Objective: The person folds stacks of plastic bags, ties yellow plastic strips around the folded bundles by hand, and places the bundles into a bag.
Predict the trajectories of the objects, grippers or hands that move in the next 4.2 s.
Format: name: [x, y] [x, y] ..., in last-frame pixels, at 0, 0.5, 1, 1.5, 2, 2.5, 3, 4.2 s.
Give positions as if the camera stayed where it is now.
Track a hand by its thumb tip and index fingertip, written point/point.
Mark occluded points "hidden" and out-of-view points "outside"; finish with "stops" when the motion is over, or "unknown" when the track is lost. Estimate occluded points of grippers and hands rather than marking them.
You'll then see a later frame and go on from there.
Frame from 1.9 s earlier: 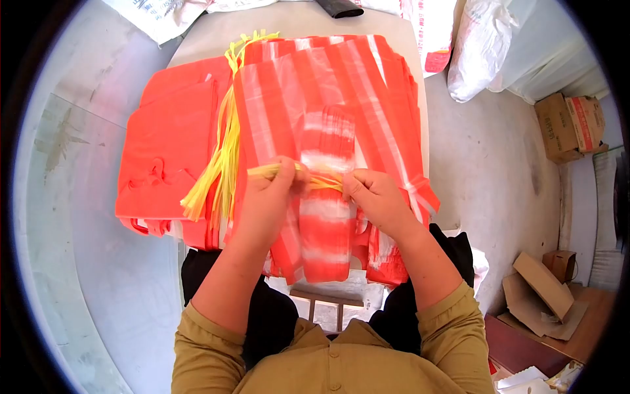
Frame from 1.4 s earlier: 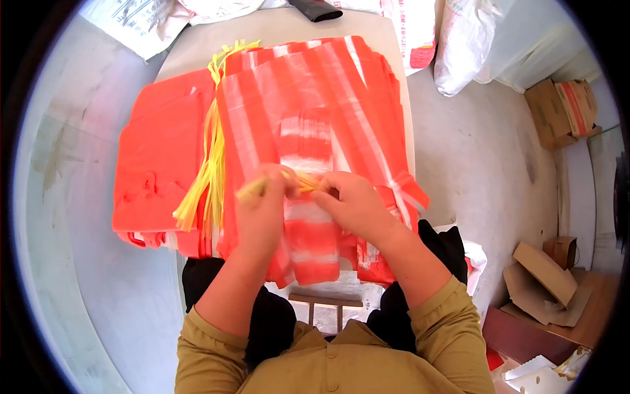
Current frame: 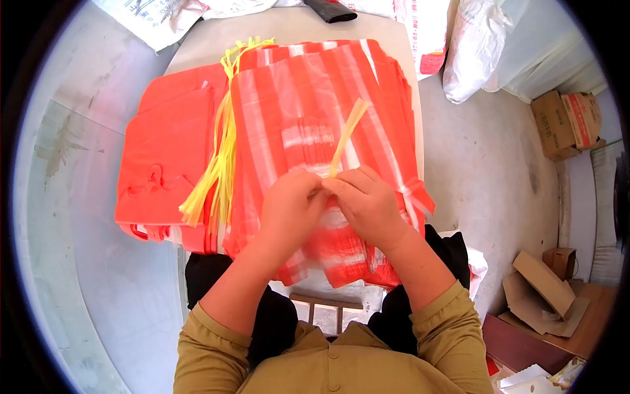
folded bundle of red-and-white striped bags: [325, 204] [327, 202] [328, 203] [325, 208] [319, 215] [358, 181] [355, 176] [487, 263]
yellow plastic tie strip: [333, 173] [335, 193] [335, 193] [330, 200] [313, 203] [358, 168] [383, 144] [492, 238]
left hand: [327, 194]/[324, 188] [326, 193]/[324, 188] [303, 182]/[305, 174] [315, 220]/[304, 197] [317, 211]/[318, 189] [353, 231]/[353, 216] [351, 240]/[349, 218] [360, 345]/[371, 322]
right hand: [338, 191]/[329, 181] [336, 197]/[328, 189] [351, 203]/[346, 200] [354, 195]/[349, 164] [341, 200]/[361, 149] [425, 158]/[461, 115] [336, 178]/[331, 143] [483, 263]/[481, 221]

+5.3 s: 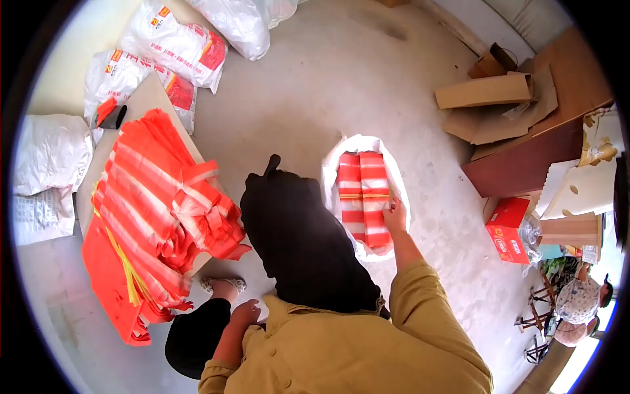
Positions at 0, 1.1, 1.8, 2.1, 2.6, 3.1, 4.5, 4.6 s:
left hand: [259, 309]/[255, 302] [270, 324]/[269, 303] [264, 306]/[262, 300] [262, 306]/[262, 301] [266, 303]/[267, 300] [271, 298]/[268, 291] [160, 280]/[150, 267] [149, 272]/[134, 259]
right hand: [384, 209]/[392, 195] [365, 200]/[371, 183] [365, 218]/[375, 198] [364, 201]/[369, 182] [353, 217]/[355, 200] [347, 141]/[343, 135] [254, 190]/[257, 174] [255, 189]/[257, 173]

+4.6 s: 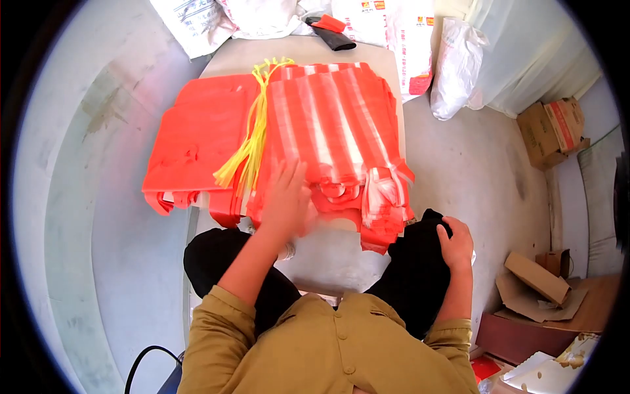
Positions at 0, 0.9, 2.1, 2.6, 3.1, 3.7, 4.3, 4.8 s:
left hand: [309, 189]/[307, 165] [298, 138]/[301, 125] [345, 182]/[350, 163] [343, 165]/[341, 163] [343, 163]/[341, 160] [345, 176]/[353, 156] [337, 158]/[340, 148] [337, 156]/[340, 146]
right hand: [439, 227]/[445, 219] [438, 230]/[444, 222] [414, 225]/[420, 215] [425, 193]/[427, 180] [406, 172]/[408, 165] [394, 181]/[402, 163] [404, 166]/[404, 155] [402, 165]/[403, 153]

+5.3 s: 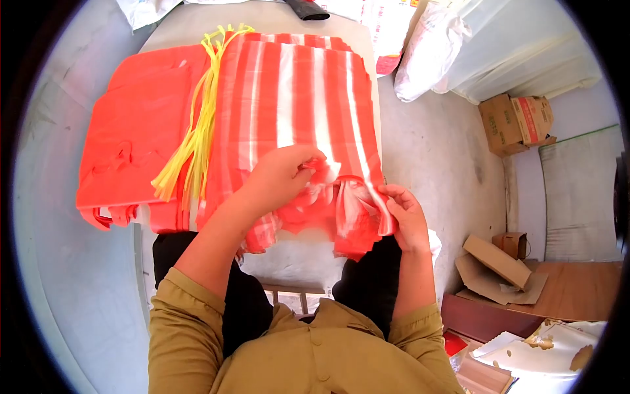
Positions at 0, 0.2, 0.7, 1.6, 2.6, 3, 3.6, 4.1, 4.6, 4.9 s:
thin stack of red-and-white striped bags: [300, 126] [295, 131] [287, 121] [282, 118] [279, 138] [277, 131] [288, 121] [289, 125] [292, 126] [298, 124]
left hand: [307, 172]/[318, 157] [308, 178]/[317, 163] [298, 160]/[301, 144] [249, 162]/[233, 131] [228, 202]/[238, 177] [224, 175]/[230, 151] [245, 162]/[249, 145] [280, 195]/[300, 179] [288, 190]/[300, 175] [289, 178]/[295, 164]
right hand: [387, 201]/[383, 188] [391, 202]/[399, 179] [325, 178]/[324, 161] [332, 160]/[330, 148] [244, 235]/[234, 202] [280, 170]/[278, 160] [311, 172]/[316, 157] [327, 202]/[316, 187] [341, 176]/[334, 165] [387, 168]/[386, 155]

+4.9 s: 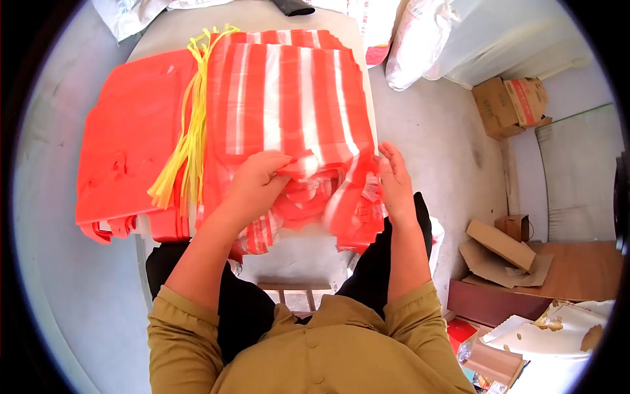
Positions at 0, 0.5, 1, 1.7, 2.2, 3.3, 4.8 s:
left hand: [285, 175]/[290, 160] [282, 174]/[290, 160] [284, 180]/[291, 166] [280, 194]/[298, 182] [286, 196]/[294, 187] stops
right hand: [384, 158]/[382, 145] [377, 144]/[377, 127] [383, 191]/[374, 179] [382, 195]/[371, 193] [326, 134]/[310, 143] [319, 158]/[318, 147] [315, 175]/[315, 148]

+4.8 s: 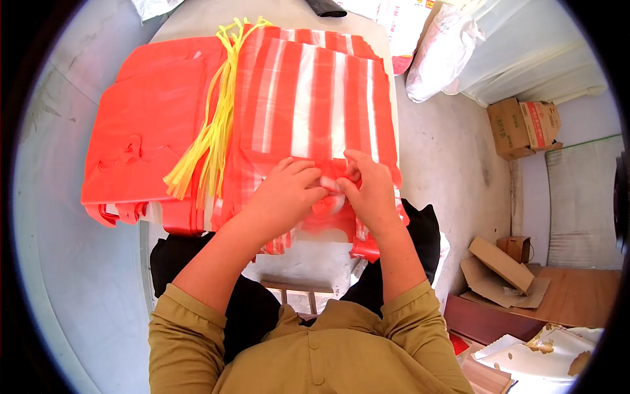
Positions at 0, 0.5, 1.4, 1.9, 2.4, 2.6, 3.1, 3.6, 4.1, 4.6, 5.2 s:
left hand: [309, 202]/[321, 191] [311, 201]/[322, 192] [315, 197]/[328, 189] [318, 178]/[319, 168] [318, 186]/[325, 168] [311, 184]/[320, 166] [300, 173]/[312, 159] [275, 174]/[268, 158] [255, 148]/[250, 146] [255, 141]/[243, 143] [247, 161]/[253, 145]
right hand: [341, 181]/[344, 155] [355, 168]/[343, 154] [331, 172]/[330, 151] [346, 207]/[339, 196] [344, 191]/[338, 171] [346, 190]/[339, 169] [348, 178]/[339, 163] [348, 175]/[350, 181] [340, 149]/[350, 155] [381, 180]/[376, 172] [367, 186]/[374, 161]

